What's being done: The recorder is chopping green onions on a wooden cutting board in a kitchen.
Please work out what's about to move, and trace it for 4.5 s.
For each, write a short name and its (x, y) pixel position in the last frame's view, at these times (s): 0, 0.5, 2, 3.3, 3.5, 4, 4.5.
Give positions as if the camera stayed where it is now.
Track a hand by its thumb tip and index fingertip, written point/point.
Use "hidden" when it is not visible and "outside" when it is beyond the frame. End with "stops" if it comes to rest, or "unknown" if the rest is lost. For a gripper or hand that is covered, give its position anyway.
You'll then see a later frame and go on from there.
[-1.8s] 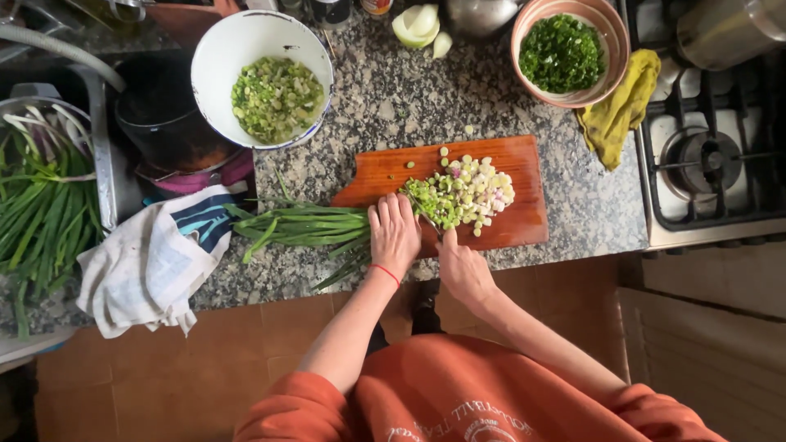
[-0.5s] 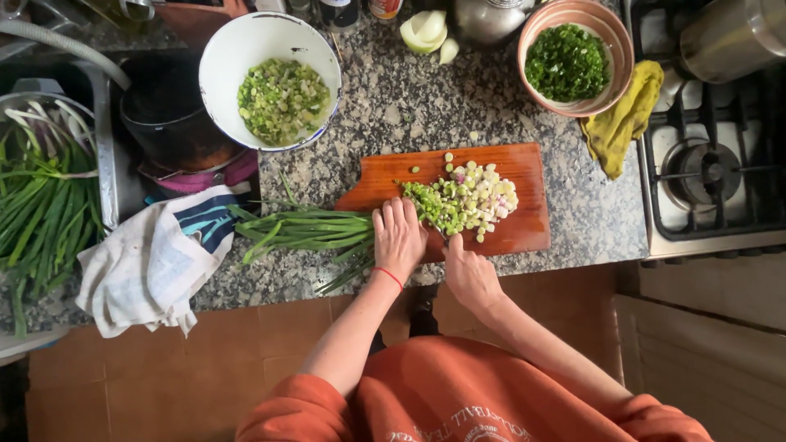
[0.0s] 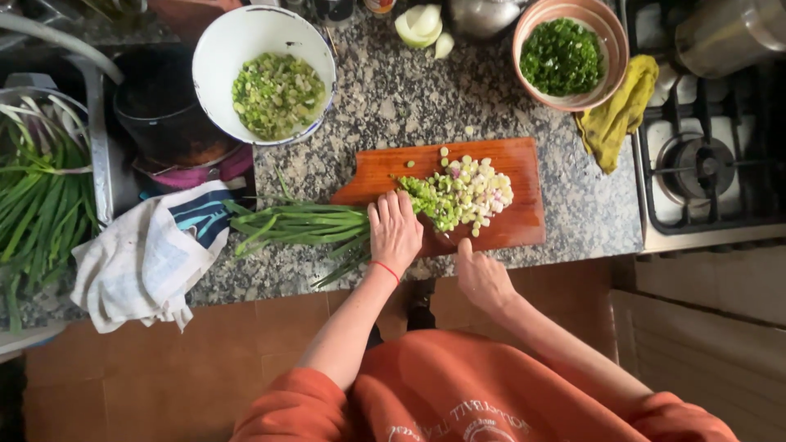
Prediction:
kitchen knife: (445, 238) (433, 227) (410, 209) (425, 229) (420, 224) (423, 233) (459, 229)
left hand: (414, 222)/(400, 195) (414, 222)/(396, 193) (410, 224)/(407, 212) (410, 224)/(406, 215) (409, 224)/(407, 213) (410, 226)/(405, 215) (430, 224)/(427, 211)
right hand: (458, 261)/(469, 257) (441, 247)/(453, 244) (427, 239)/(439, 238) (433, 252)/(446, 249) (428, 247)/(440, 244) (431, 261)/(445, 260) (462, 249)/(475, 251)

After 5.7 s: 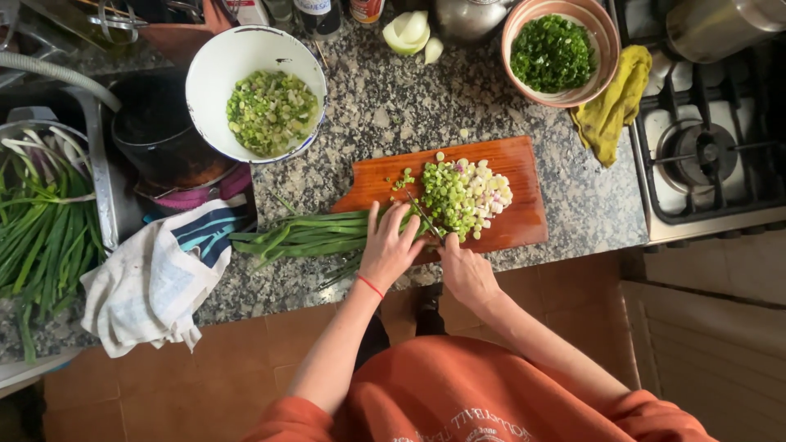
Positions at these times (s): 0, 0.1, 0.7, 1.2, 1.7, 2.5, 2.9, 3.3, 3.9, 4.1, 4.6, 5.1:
bunch of green onions: (319, 235) (319, 234) (315, 237) (313, 243) (310, 249) (311, 244) (310, 243) (312, 246) (314, 248) (314, 249) (315, 253) (312, 255)
kitchen knife: (431, 225) (430, 223) (428, 225) (457, 247) (431, 220) (426, 222) (437, 230) (424, 224) (433, 230) (428, 229) (426, 230) (432, 238)
left hand: (422, 240)/(413, 218) (415, 231)/(413, 219) (412, 226)/(411, 218) (410, 231)/(405, 222) (410, 224)/(405, 216) (407, 223)/(406, 212) (409, 222)/(406, 213) (408, 221)/(406, 216) (409, 223)/(404, 219) (411, 223)/(402, 218) (407, 237)/(402, 221) (405, 229)/(401, 219)
right hand: (442, 251)/(454, 250) (442, 252)/(454, 250) (442, 252)/(453, 248) (477, 268)/(491, 264) (449, 249)/(463, 244) (434, 240)/(447, 238) (452, 255)/(464, 243) (433, 243)/(447, 242) (443, 251)/(456, 249) (436, 251)/(449, 249) (434, 250)/(447, 246) (443, 257)/(454, 252)

